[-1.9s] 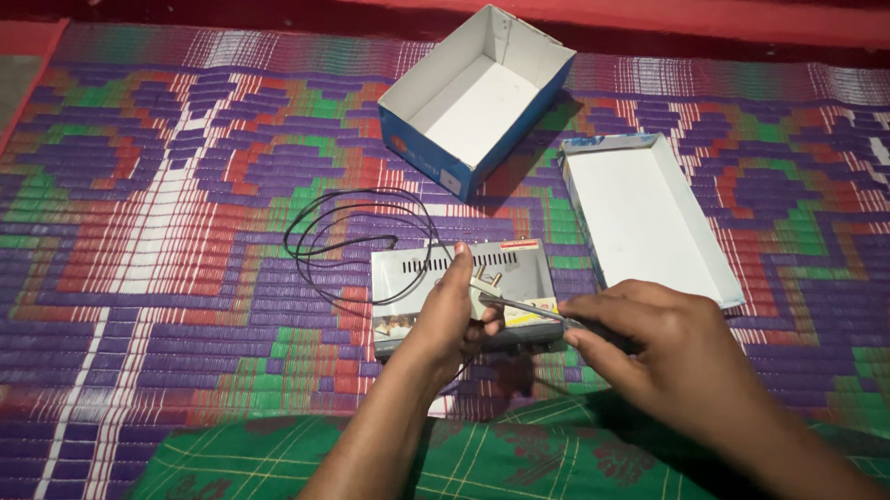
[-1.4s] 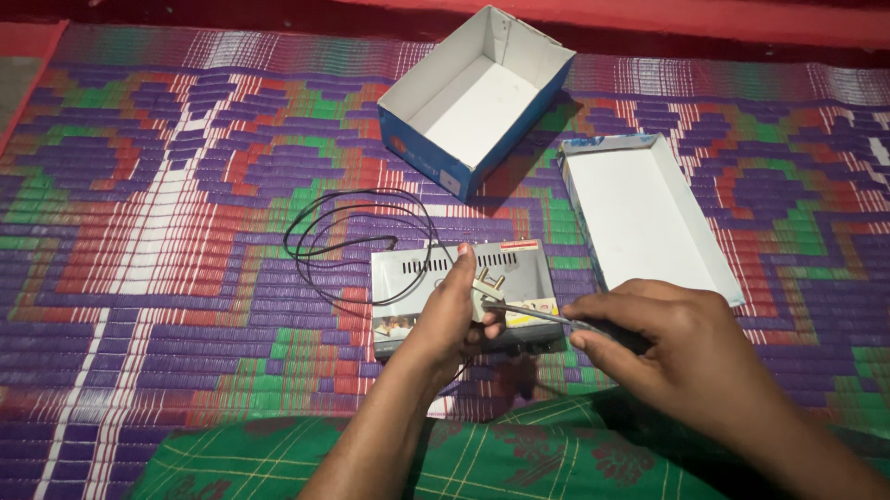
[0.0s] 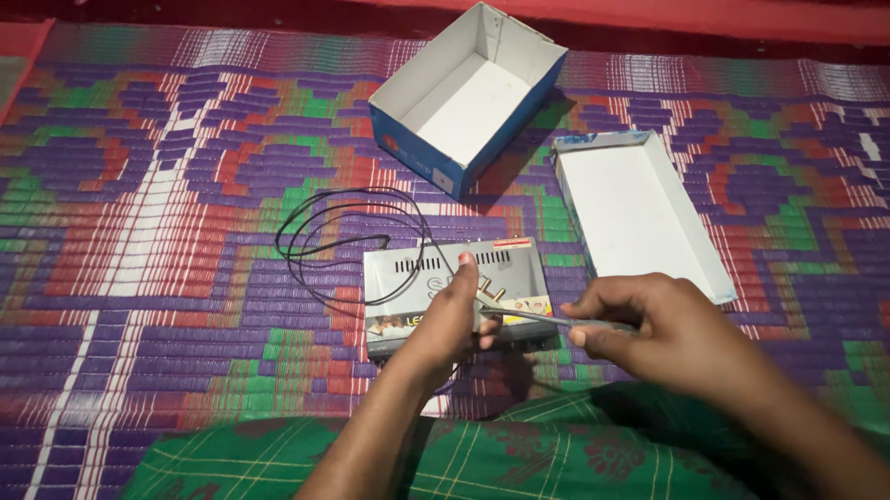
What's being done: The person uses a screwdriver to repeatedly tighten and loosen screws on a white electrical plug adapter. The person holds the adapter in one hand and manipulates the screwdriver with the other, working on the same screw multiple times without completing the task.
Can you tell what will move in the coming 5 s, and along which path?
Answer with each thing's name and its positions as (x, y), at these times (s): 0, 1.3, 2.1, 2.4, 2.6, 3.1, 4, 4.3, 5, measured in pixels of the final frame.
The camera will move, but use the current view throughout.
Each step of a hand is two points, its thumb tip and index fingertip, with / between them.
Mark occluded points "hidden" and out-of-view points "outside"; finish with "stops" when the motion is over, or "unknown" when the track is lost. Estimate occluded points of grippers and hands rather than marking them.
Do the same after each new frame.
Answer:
white and yellow two-pin plug: (484, 306) (523, 294) (529, 289) (527, 290) (528, 292) (540, 148) stops
gray-handled screwdriver: (573, 325) (538, 278) (549, 270) (549, 271) (546, 271) (562, 273) (548, 263) (530, 261) (533, 197)
left hand: (469, 255)/(506, 296) (499, 267)/(513, 276) (534, 309)/(528, 259) (545, 326)/(524, 264) (550, 324)/(521, 264) (524, 291)/(510, 262) (532, 297)/(504, 239) (534, 302)/(506, 247) (520, 246)/(518, 199)
right hand: (571, 337)/(566, 325) (516, 320)/(510, 273) (530, 316)/(527, 266) (532, 313)/(528, 271) (527, 316)/(524, 274) (529, 301)/(546, 304) (533, 281)/(541, 273) (513, 285)/(527, 269) (524, 210)/(538, 189)

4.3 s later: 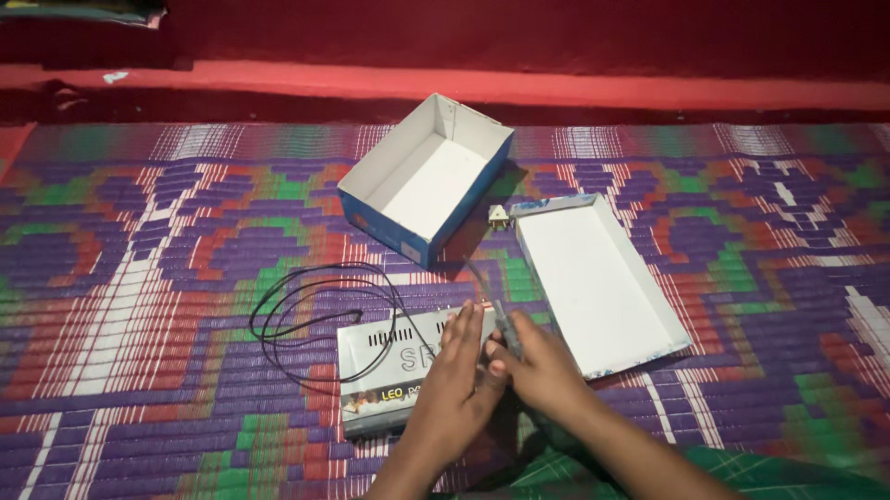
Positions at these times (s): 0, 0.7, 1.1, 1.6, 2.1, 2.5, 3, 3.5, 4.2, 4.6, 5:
white and yellow two-pin plug: (498, 215) (498, 215) (503, 224) (501, 249) (493, 259) (465, 336) (459, 470) (488, 475) (484, 492) (481, 490) (469, 497)
gray-handled screwdriver: (502, 318) (502, 255) (497, 248) (502, 246) (507, 250) (498, 320) (568, 402) (576, 408) (578, 441) (581, 447) (573, 465)
left hand: (506, 361)/(477, 308) (492, 305)/(486, 260) (493, 300)/(483, 259) (492, 297)/(479, 264) (450, 289)/(433, 269) (463, 326)/(462, 308) (436, 411)/(449, 371) (467, 418)/(462, 365) (456, 414)/(462, 363) (450, 412)/(455, 380) (438, 392)/(476, 394)
right hand: (488, 343)/(500, 326) (495, 267)/(506, 247) (491, 258)/(504, 226) (496, 260)/(506, 245) (489, 268)/(493, 260) (476, 347)/(478, 335) (559, 431)/(563, 402) (572, 430)/(569, 391) (576, 467)/(560, 419) (578, 459)/(565, 429) (575, 471)/(551, 443)

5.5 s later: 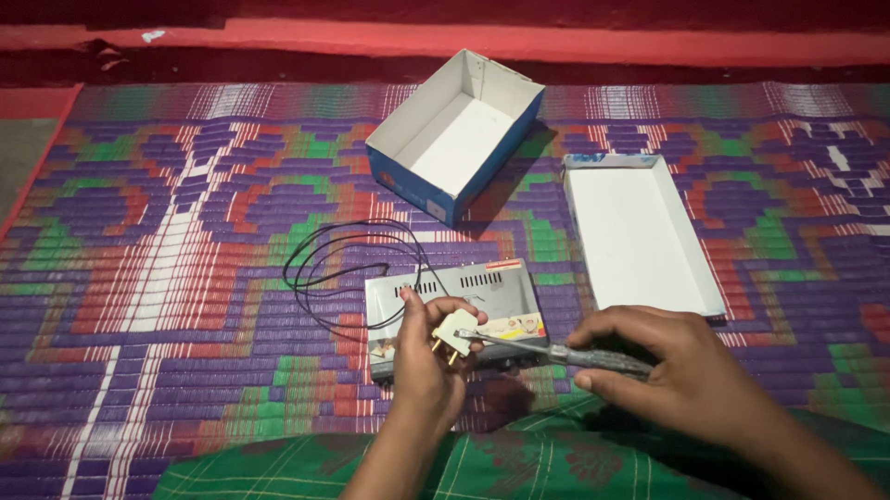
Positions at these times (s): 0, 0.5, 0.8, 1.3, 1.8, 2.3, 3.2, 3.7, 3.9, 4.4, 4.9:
white and yellow two-pin plug: (456, 332) (462, 334) (465, 338) (467, 341) (468, 346) (477, 351) (486, 340) (480, 342) (482, 344) (485, 357) (489, 371)
gray-handled screwdriver: (562, 354) (560, 360) (564, 365) (567, 366) (565, 362) (568, 350) (586, 329) (589, 344) (590, 349) (594, 362) (596, 374)
left hand: (404, 292)/(462, 309) (447, 295)/(470, 309) (453, 300)/(473, 319) (455, 302)/(476, 320) (461, 303)/(480, 325) (475, 312)/(488, 332) (475, 298)/(489, 312) (474, 296)/(490, 315) (479, 304)/(491, 318) (486, 314)/(498, 330) (496, 323)/(506, 355)
right hand: (582, 383)/(573, 343) (583, 373)/(562, 345) (589, 382)/(568, 356) (595, 385)/(577, 364) (586, 376)/(571, 356) (593, 364)/(570, 341) (613, 359)/(607, 323) (633, 372)/(611, 350) (636, 375)/(611, 354) (669, 399)/(621, 376) (676, 404)/(633, 387)

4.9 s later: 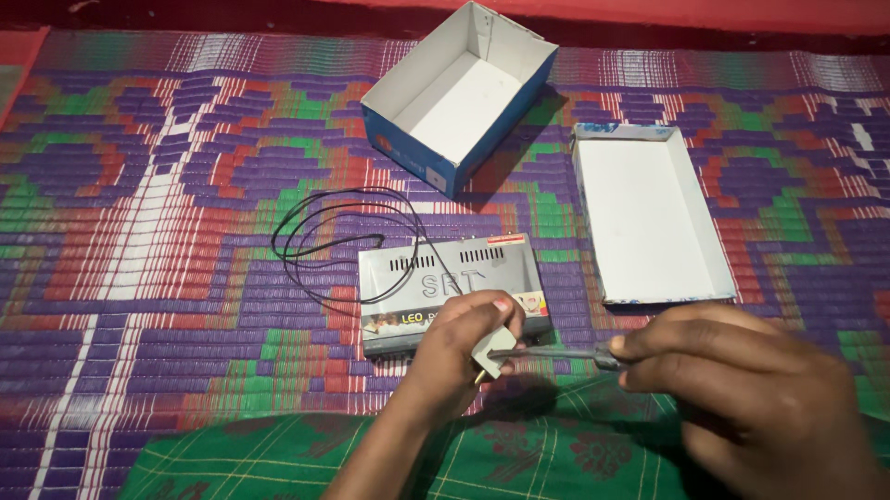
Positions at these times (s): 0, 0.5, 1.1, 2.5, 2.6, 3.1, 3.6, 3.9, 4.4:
white and yellow two-pin plug: (492, 350) (488, 351) (484, 336) (491, 331) (492, 332) (494, 340) stops
left hand: (502, 301)/(511, 335) (498, 300)/(512, 332) (464, 268)/(502, 315) (488, 284)/(511, 307) (494, 285)/(515, 311) (503, 288)/(520, 327) (505, 294)/(517, 332) stops
right hand: (689, 392)/(647, 373) (689, 394)/(648, 365) (650, 373)/(650, 342) (606, 385)/(589, 352) (610, 387)/(601, 360) (609, 369)/(592, 360) (601, 366)/(589, 345) (602, 369)/(588, 338) (612, 380)/(593, 343)

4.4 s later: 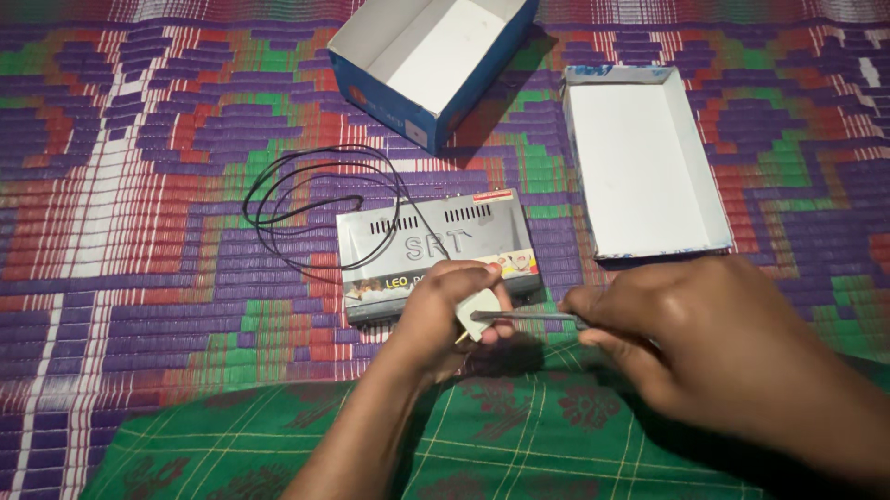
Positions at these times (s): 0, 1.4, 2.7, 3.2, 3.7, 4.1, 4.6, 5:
white and yellow two-pin plug: (477, 314) (480, 294) (516, 282) (507, 280) (508, 270) (508, 262) (525, 272) (523, 278)
gray-handled screwdriver: (580, 319) (609, 275) (539, 261) (539, 260) (540, 259) (540, 257) (549, 266) (550, 265)
left hand: (491, 264)/(503, 300) (466, 235)/(495, 261) (489, 275)/(499, 270) (491, 278)/(500, 265) (494, 272)/(504, 244) (512, 281)/(506, 244) (520, 295)/(519, 251) (527, 303)/(519, 256)
right hand: (598, 344)/(580, 307) (608, 297)/(606, 272) (522, 280)/(516, 284) (524, 280)/(514, 274) (523, 284)/(516, 265) (526, 282)/(521, 252) (531, 305)/(516, 241) (537, 308)/(525, 252)

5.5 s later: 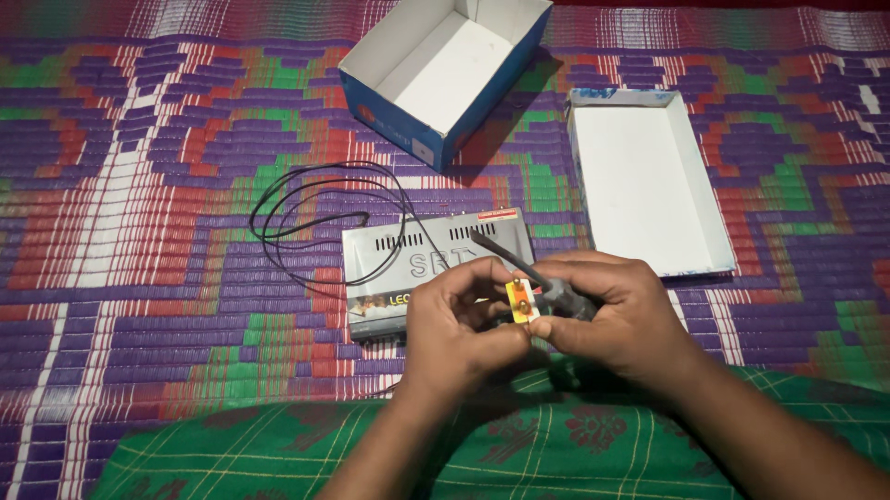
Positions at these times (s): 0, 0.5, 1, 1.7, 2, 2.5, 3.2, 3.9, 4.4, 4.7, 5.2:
white and yellow two-pin plug: (521, 300) (488, 280) (469, 284) (463, 279) (468, 285) (465, 292) (467, 294) (472, 306) (470, 295) (474, 301) (477, 303)
gray-handled screwdriver: (551, 290) (558, 266) (578, 308) (576, 330) (577, 326) (580, 329) (571, 323) (574, 314) (575, 318) (574, 319) (570, 338)
left hand: (525, 328)/(515, 281) (471, 295)/(483, 257) (443, 276)/(466, 253) (436, 245)/(460, 251) (441, 243)/(469, 257) (433, 241)/(473, 269) (439, 246)/(480, 278) (453, 250)/(489, 296) (440, 241)/(480, 281) (445, 245)/(485, 286) (439, 244)/(489, 296)
right hand: (536, 330)/(525, 277) (545, 299)/(533, 261) (586, 325)/(572, 291) (582, 347)/(561, 304) (587, 348)/(564, 306) (590, 344)/(563, 306) (580, 336)/(557, 312) (598, 338)/(562, 304) (591, 351)/(567, 306) (582, 343)/(566, 308) (572, 358)/(560, 330)

